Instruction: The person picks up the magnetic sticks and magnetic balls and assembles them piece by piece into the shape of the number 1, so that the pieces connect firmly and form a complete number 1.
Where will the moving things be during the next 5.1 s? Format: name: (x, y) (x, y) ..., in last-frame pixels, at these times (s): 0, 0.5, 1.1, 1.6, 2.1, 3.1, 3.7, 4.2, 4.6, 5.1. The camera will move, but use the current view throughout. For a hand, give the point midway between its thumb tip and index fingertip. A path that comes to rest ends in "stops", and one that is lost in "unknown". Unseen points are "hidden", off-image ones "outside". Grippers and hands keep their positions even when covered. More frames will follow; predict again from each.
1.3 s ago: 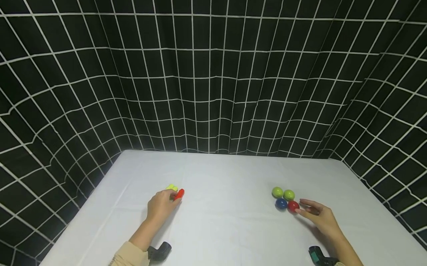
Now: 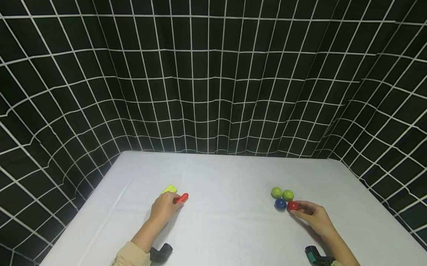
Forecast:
red magnetic stick: (183, 199) (192, 198) (208, 201) (219, 206) (222, 207) stops
red magnetic ball: (293, 207) (295, 208) (300, 204) (293, 197) (278, 191) (257, 184) (240, 182) (228, 185) (225, 188) (223, 191)
left hand: (186, 202) (195, 203) (212, 203) (223, 207) (226, 208) stops
right hand: (297, 207) (299, 208) (303, 203) (296, 195) (281, 189) (260, 183) (244, 182) (231, 186) (228, 189) (226, 192)

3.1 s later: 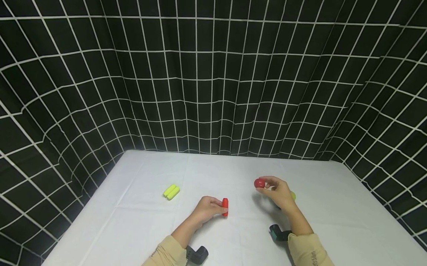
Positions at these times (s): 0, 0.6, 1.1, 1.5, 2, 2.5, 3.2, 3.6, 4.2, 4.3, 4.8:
red magnetic ball: (260, 184) (243, 182) (231, 185) (228, 188) (226, 191) stops
right hand: (263, 183) (246, 182) (233, 186) (230, 189) (228, 192) (228, 193) (229, 191) (229, 191) (242, 193) (248, 195) (266, 199)

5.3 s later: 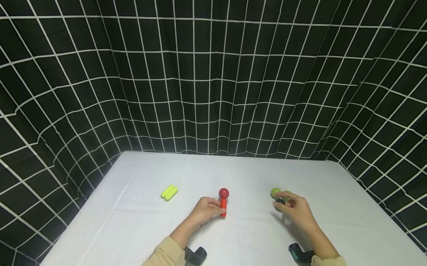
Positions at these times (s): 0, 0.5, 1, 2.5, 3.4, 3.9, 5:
blue magnetic ball: (280, 203) (280, 205) (280, 205) (280, 207) (262, 208) (253, 211) (230, 219)
right hand: (280, 199) (285, 201) (285, 204) (284, 207) (266, 209) (257, 212) (233, 220)

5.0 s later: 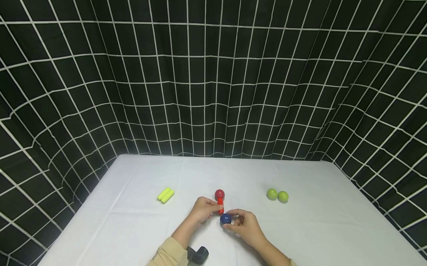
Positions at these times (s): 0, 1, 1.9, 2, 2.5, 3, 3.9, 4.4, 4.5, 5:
left hand: (225, 208) (225, 209) (225, 207) (223, 206) (201, 198) (176, 197) (171, 197) (174, 198) stops

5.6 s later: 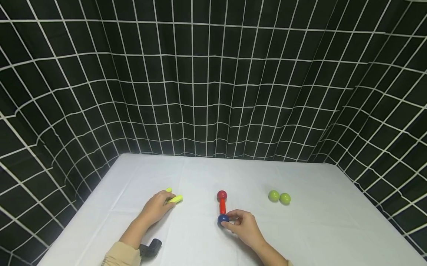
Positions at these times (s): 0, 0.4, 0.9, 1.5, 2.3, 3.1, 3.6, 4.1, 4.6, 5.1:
red magnetic stick: (223, 207) (222, 203) (221, 201) stops
blue magnetic ball: (223, 220) (222, 217) (221, 213) stops
yellow magnetic stick: (175, 200) (183, 200) (193, 203) (207, 218) (212, 221) (213, 221) (216, 223) (219, 225) stops
left hand: (179, 200) (187, 201) (197, 205) (211, 219) (216, 222) (218, 222) (220, 226) (224, 226) stops
right hand: (228, 220) (227, 217) (226, 213) (225, 210) stops

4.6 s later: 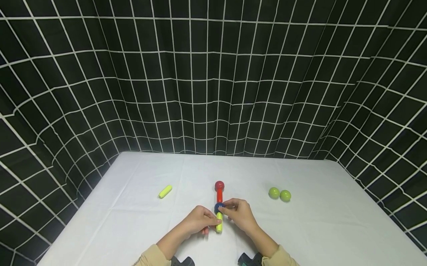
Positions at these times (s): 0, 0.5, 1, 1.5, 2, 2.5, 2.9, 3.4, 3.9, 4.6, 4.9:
right hand: (224, 207) (224, 207) (226, 205) (244, 197) (261, 191) (280, 188) (288, 189) (289, 194) (291, 196) stops

